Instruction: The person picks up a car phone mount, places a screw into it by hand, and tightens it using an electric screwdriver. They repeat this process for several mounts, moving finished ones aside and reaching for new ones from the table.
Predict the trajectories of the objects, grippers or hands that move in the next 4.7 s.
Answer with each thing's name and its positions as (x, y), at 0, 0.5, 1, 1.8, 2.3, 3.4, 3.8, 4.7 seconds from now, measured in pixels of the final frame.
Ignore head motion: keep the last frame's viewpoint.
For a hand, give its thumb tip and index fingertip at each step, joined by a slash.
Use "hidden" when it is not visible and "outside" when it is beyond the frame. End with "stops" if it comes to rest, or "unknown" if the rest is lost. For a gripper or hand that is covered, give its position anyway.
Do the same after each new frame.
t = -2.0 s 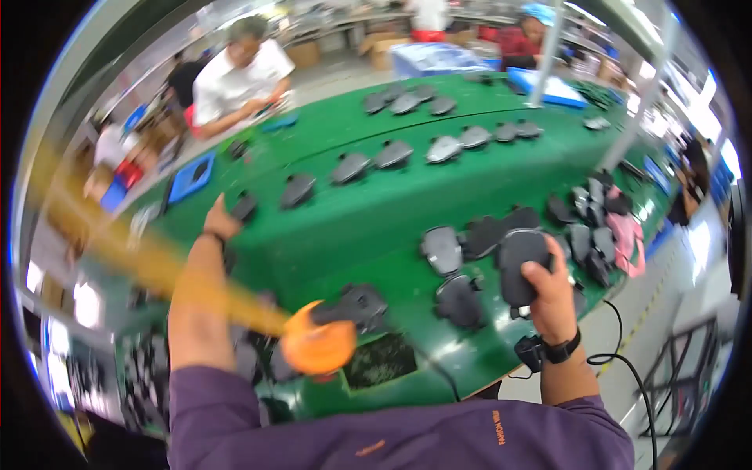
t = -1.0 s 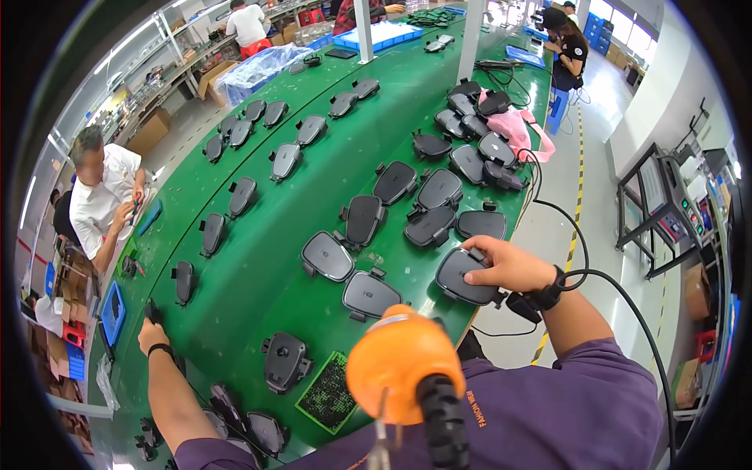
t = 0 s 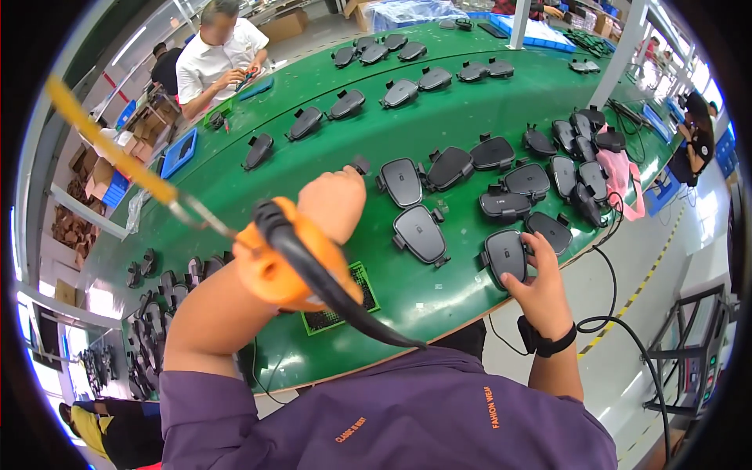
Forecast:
black car phone mount: (506, 257) (509, 237) stops
black car phone mount: (357, 168) hidden hidden hidden (358, 207) (365, 219) stops
black car phone mount: (304, 122) (304, 122) (304, 122) (304, 122) (304, 122) (304, 122) (301, 130) (532, 122)
black car phone mount: (259, 150) (259, 150) (259, 150) (259, 150) (259, 150) (259, 150) (257, 153) (246, 167)
left hand: (349, 193)/(344, 180) (407, 211)/(400, 199) (382, 220)/(375, 217) (390, 213)/(388, 199) (377, 212)/(377, 195) (244, 176)/(233, 151) (259, 176)/(245, 147) (243, 188)/(234, 152)
right hand: (510, 279)/(525, 238) (500, 262)/(512, 224) (511, 261)/(521, 225) (451, 264)/(446, 237) (450, 263)/(443, 239) (305, 112)/(314, 104) (305, 124)/(316, 105) (537, 112)/(550, 111)

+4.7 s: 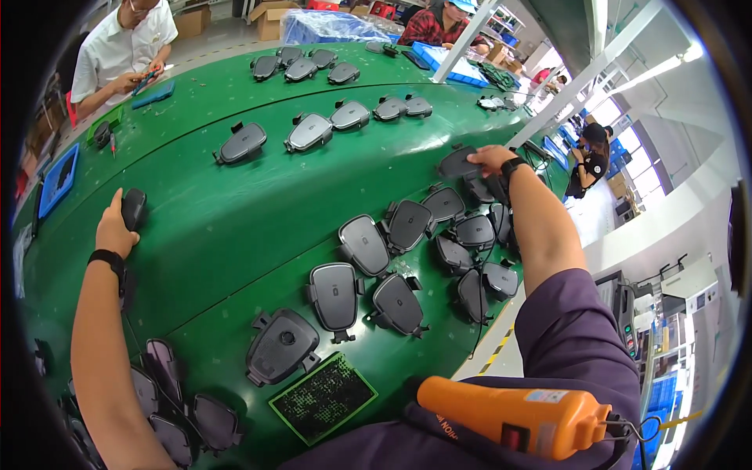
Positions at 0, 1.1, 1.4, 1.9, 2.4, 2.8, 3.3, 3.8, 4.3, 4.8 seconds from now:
orange electric screwdriver: (513, 417) (513, 417) (513, 417) (513, 417) (513, 417) (338, 198) (334, 136) (298, 153) (504, 168) (553, 257)
black car phone mount: (461, 163) (472, 193) (472, 193) (472, 193) (472, 193) (472, 193) (472, 193) (472, 193) hidden hidden
black car phone mount: (133, 209) (224, 160) (350, 227) (461, 325) (457, 320) hidden hidden hidden (475, 368) hidden
black car phone mount: (282, 345) (282, 345) (282, 345) (282, 345) (282, 345) (282, 345) (281, 350) (282, 334) (298, 346) (282, 365)
left hand: (130, 240)/(117, 186) (208, 223)/(184, 124) (310, 286)/(304, 202) (288, 446)/(263, 408) (300, 457)/(279, 434) (261, 411)/(245, 393) (273, 388)/(256, 355) (280, 367)/(261, 303) (294, 381)/(276, 332) (334, 404)/(330, 391)
right hand: (467, 154)/(475, 151) (346, 90)/(340, 94) (316, 212)/(326, 167) (451, 298)/(439, 278) (451, 288)/(441, 270) outside/(422, 376) (433, 332)/(448, 206) (446, 314)/(457, 178) (535, 297)/(490, 163) (508, 391)/(467, 316)

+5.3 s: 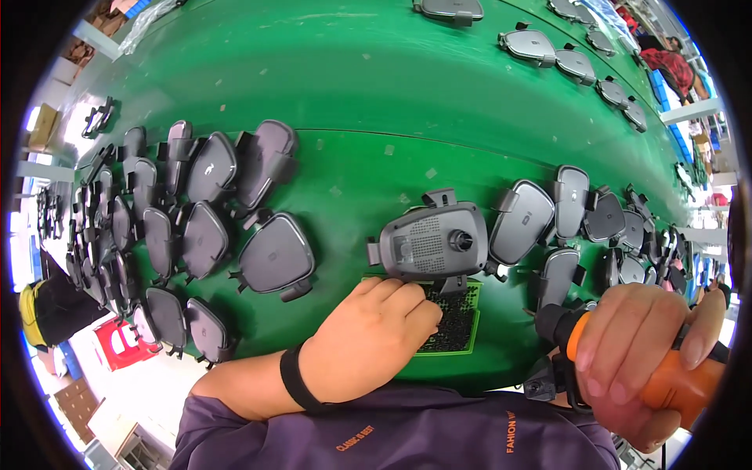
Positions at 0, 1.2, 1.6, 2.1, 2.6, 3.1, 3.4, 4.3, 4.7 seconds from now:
orange electric screwdriver: (652, 367) (662, 375) (645, 399) (656, 324) (656, 342) (669, 366) (673, 301) (635, 236) (543, 162)
black car phone mount: (432, 241) (432, 241) (432, 241) (432, 241) (432, 241) (432, 241) (442, 255) (441, 253) (460, 264)
left hand: (415, 331)/(421, 320) (466, 338)/(504, 307) (466, 343)/(521, 308) (448, 338)/(469, 334) (468, 327)/(492, 297) (440, 352)/(451, 295) (409, 277)/(444, 247) (402, 273)/(430, 237) (402, 271)/(430, 241)

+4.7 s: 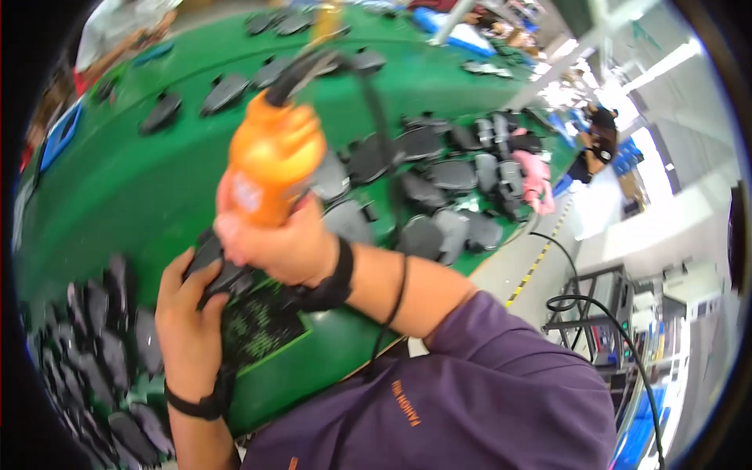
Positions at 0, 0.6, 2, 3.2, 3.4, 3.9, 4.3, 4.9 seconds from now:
orange electric screwdriver: (273, 162) (230, 139) (171, 200) (185, 175) (114, 246) (138, 176) (134, 176) (130, 177)
black car phone mount: (220, 266) (216, 290) hidden hidden (103, 328) (153, 306) (161, 298) (173, 292)
left hand: (217, 299)/(213, 267) (261, 336)/(263, 311) (217, 320)/(214, 315) (209, 327)/(198, 305) (228, 320)/(210, 301) (217, 282)/(189, 257) (220, 282)/(199, 259) unknown
right hand: (215, 226)/(222, 200) (208, 233)/(209, 147) (146, 315)/(118, 242) (125, 349)/(93, 271) (126, 332)/(106, 248) (118, 195)/(116, 175) (113, 214)/(117, 188) (110, 231)/(119, 210)

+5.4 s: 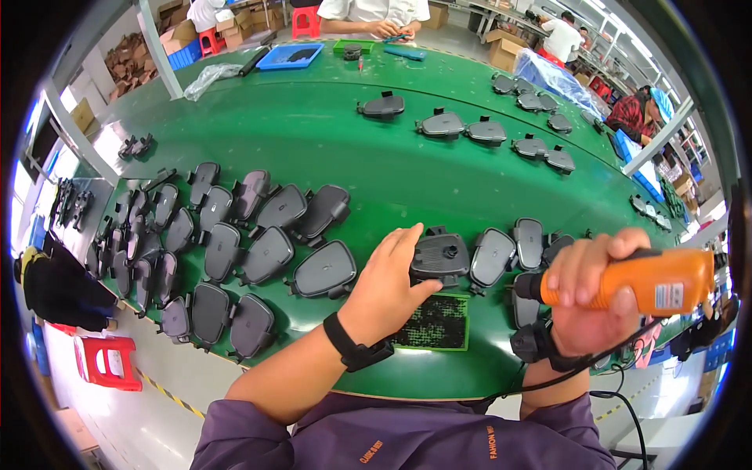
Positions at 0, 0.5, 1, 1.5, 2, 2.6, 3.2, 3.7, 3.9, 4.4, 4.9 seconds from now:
orange electric screwdriver: (629, 283) (674, 280) (669, 272) (648, 253) (657, 275) (647, 280) (638, 283) (658, 259) (653, 260) (590, 262) hidden
black car phone mount: (437, 256) (484, 193) (307, 126) (273, 138) stops
black car phone mount: (382, 107) (382, 107) (382, 107) (385, 101) (445, 110) (437, 256) stops
left hand: (427, 277)/(416, 230) (402, 202)/(411, 158) (286, 128)/(283, 108) (360, 113)/(366, 98) (412, 92)/(405, 90) (413, 234)/(405, 227) outside/(447, 27) (410, 332)/(418, 314) (425, 318)/(430, 306) (432, 308)/(434, 300) (444, 315)/(441, 302)
right hand: (624, 294)/(611, 237) (661, 284)/(651, 238) (655, 269)/(648, 231) (630, 256)/(629, 223) (656, 277)/(647, 225) unknown

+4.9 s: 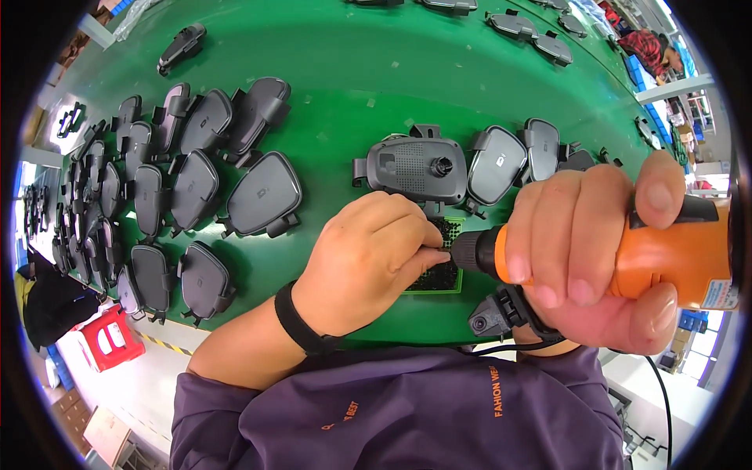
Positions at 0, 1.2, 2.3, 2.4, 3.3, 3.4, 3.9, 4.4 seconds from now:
orange electric screwdriver: hidden (661, 232) (613, 184) (609, 167) (695, 267) (689, 264) (695, 280) (713, 226)
left hand: (430, 254)/(426, 240) (429, 223)/(443, 192) (389, 208)/(413, 170) (389, 207)/(412, 167) (430, 258)/(421, 248) (433, 258)/(425, 246) (429, 256)/(420, 241) (412, 232)/(403, 198)

